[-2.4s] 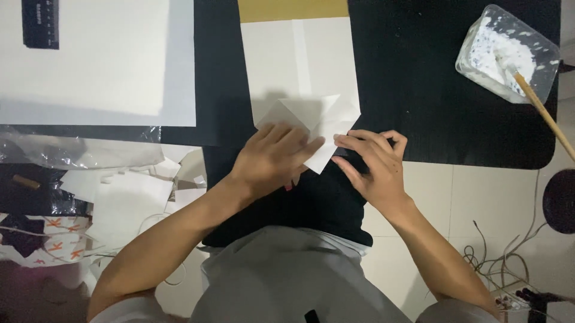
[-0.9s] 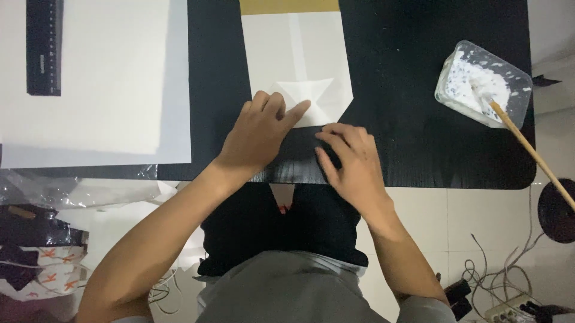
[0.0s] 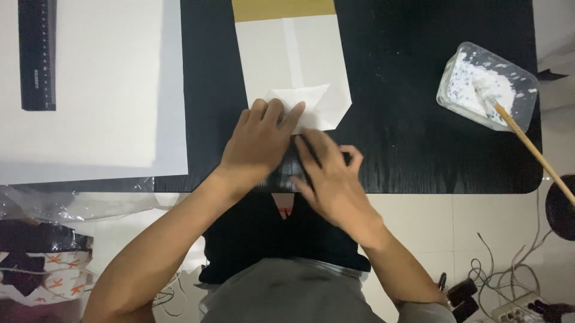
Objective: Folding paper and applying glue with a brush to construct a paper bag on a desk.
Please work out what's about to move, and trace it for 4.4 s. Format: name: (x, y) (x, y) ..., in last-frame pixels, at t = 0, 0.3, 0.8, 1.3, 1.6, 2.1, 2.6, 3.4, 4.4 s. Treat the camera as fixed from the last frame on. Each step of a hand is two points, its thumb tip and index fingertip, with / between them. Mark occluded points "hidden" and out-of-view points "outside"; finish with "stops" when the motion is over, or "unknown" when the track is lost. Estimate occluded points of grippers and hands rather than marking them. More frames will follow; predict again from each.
white paper bag with mustard band: (292, 61) (291, 58) (300, 51) (303, 47) (302, 45) (302, 44) (301, 46) (301, 40) (304, 32)
wooden-handled glue brush: (530, 146) (530, 146) (530, 146) outside outside (570, 52) outside (574, 70) (570, 72)
left hand: (284, 129)/(300, 109) (280, 126)/(300, 104) (281, 132)/(279, 123) (282, 133)/(283, 126) (280, 131)/(285, 124) (279, 129)/(284, 124) (279, 130)/(284, 125) (279, 133)/(287, 123) (282, 135)/(293, 119)
right hand: (297, 176)/(299, 138) (293, 180)/(315, 131) (461, 157)/(496, 147) outside/(560, 106) outside/(564, 66) (546, 48)/(531, 71) (562, 51)/(562, 54) (551, 77)/(556, 69) (541, 73)/(534, 76)

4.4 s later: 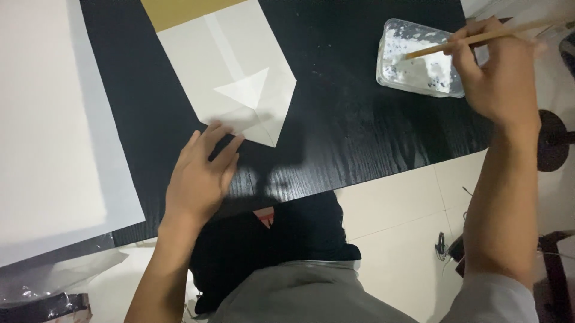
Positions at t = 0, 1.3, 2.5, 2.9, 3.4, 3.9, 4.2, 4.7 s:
white paper bag with mustard band: (226, 52) (225, 52) (228, 57) (229, 63) (231, 69) (231, 70) stops
wooden-handled glue brush: (481, 38) (494, 27) (445, 99) (397, 124) (393, 127) (392, 130) (390, 142) (382, 137)
left hand: (234, 156)/(240, 138) (234, 158)/(243, 143) (230, 159)/(245, 143) (225, 161)/(243, 143) (222, 159)/(242, 142) (222, 163)/(242, 141) (228, 155)/(243, 142) (228, 153)/(239, 139)
right hand: (461, 40)/(457, 43) (466, 28)/(459, 45) (445, 95)/(443, 94) (374, 121)/(375, 118) (362, 124)/(363, 119) (359, 123)/(354, 121) (357, 135)/(350, 135) (353, 133)/(349, 128)

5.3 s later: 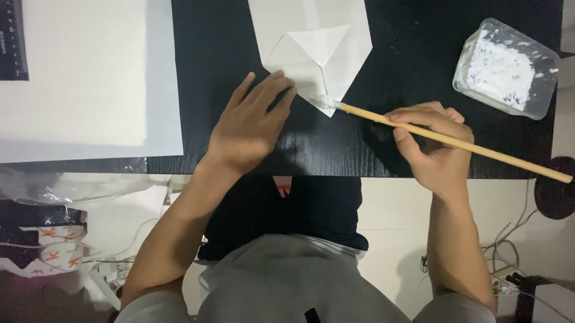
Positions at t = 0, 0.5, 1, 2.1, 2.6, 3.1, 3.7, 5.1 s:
wooden-handled glue brush: (445, 139) (454, 150) (447, 143) (470, 139) (470, 139) (472, 141) (465, 141) (474, 144)
left hand: (284, 110)/(294, 94) (278, 110)/(295, 94) (273, 111)/(295, 96) (272, 111)/(296, 93) (274, 109)/(297, 95) (271, 110)/(296, 96) (268, 112)/(296, 95) (272, 108)/(295, 93)
right hand: (391, 125)/(390, 123) (401, 132)/(398, 129) (392, 123)/(390, 123) (420, 125)/(418, 121) (419, 114)/(419, 115) (425, 123)/(425, 122) (420, 124)/(420, 124) (429, 127)/(430, 126)

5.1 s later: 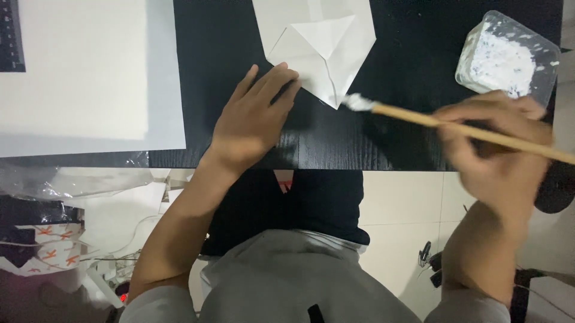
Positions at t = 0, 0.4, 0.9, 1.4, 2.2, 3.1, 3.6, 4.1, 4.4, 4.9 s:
white paper bag with mustard band: (315, 17) (316, 15) (316, 15) (315, 15) (315, 16) (317, 17) (319, 26) (312, 68) stops
wooden-handled glue brush: (481, 135) (485, 118) (468, 146) (467, 148) (460, 117) (475, 127) outside (563, 96) (545, 96) (540, 104)
left hand: (275, 101)/(298, 85) (269, 104)/(300, 87) (275, 102)/(299, 88) (284, 104)/(301, 90) (286, 102)/(299, 87) (284, 105)/(301, 93) (295, 113)/(301, 96) (304, 168)/(299, 130) (312, 166)/(297, 137) (308, 136)/(299, 128)
right hand: (435, 118)/(436, 118) (437, 92)/(435, 95) (407, 122)/(406, 122) (402, 123)/(401, 124) (397, 106)/(393, 108) (418, 102)/(416, 107) outside/(554, 110) (557, 101)/(570, 96) (550, 123)/(549, 115) (564, 148)/(559, 134)

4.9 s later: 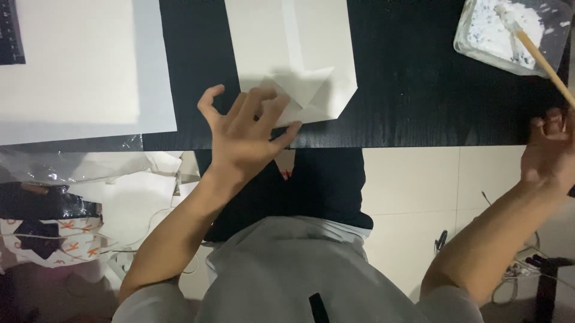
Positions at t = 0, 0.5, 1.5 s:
white paper bag with mustard band: (293, 47) (294, 41) (298, 34)
wooden-handled glue brush: (550, 72) (549, 70) (566, 64)
left hand: (294, 115)/(282, 105) (284, 94)/(290, 106) (290, 98)/(309, 78)
right hand: outside/(573, 103) outside/(570, 100) outside/(574, 78)

